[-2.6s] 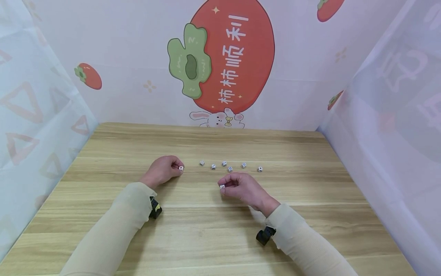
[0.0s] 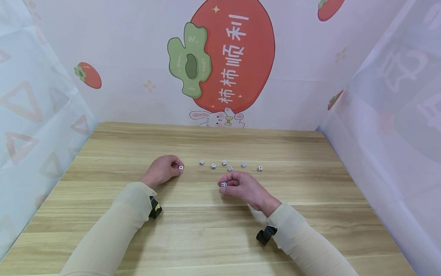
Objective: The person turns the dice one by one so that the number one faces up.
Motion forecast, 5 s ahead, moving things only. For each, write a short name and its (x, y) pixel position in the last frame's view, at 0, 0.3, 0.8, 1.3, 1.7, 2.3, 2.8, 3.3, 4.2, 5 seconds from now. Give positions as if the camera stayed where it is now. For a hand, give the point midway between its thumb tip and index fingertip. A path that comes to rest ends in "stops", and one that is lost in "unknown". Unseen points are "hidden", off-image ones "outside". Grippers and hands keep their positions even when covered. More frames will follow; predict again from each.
small white die: (223, 185) (223, 186) (223, 185) (225, 185) (224, 184) (224, 185) (229, 180) (248, 164) (267, 162) (265, 168)
right hand: (217, 188) (218, 188) (217, 186) (218, 188) (218, 188) (218, 186) (224, 182) (243, 166) (262, 163) (260, 171)

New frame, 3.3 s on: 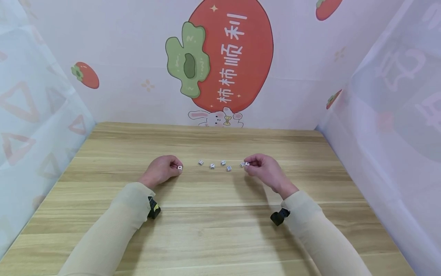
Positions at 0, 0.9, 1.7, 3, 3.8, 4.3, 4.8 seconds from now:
small white die: (247, 164) (266, 161) (264, 168) stops
right hand: (242, 166) (261, 163) (259, 170) stops

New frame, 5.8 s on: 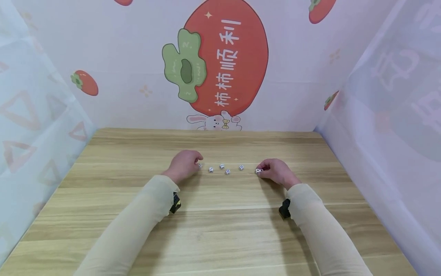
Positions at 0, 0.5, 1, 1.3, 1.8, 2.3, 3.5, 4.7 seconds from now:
small white die: (200, 166) (201, 166) (200, 167) (200, 168) (200, 170) (199, 175) (203, 182) (203, 184)
left hand: (196, 163) (198, 167) (198, 169) (197, 169) (197, 170) (197, 177) (202, 184) (204, 185)

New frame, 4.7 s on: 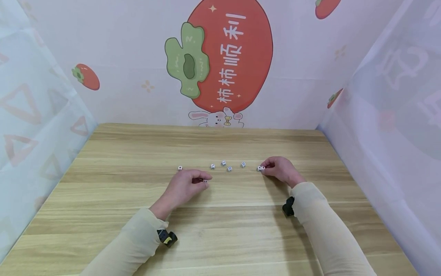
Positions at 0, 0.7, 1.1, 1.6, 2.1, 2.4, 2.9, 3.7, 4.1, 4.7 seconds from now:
small white die: (205, 181) (204, 182) (203, 182) (203, 181) (203, 180) (203, 181) (201, 178) (175, 163) (171, 163) (172, 166)
left hand: (206, 183) (204, 182) (203, 182) (204, 181) (204, 183) (204, 184) (202, 181) (174, 164) (169, 164) (169, 168)

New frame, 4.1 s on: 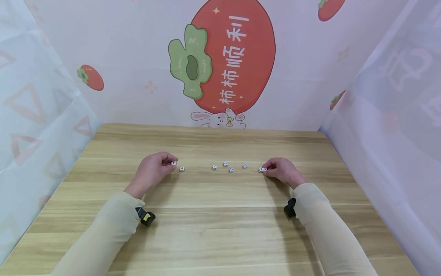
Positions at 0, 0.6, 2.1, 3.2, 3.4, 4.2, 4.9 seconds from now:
right hand: (261, 173) (261, 172) (261, 172) (260, 173) (261, 172) (264, 167) (247, 164)

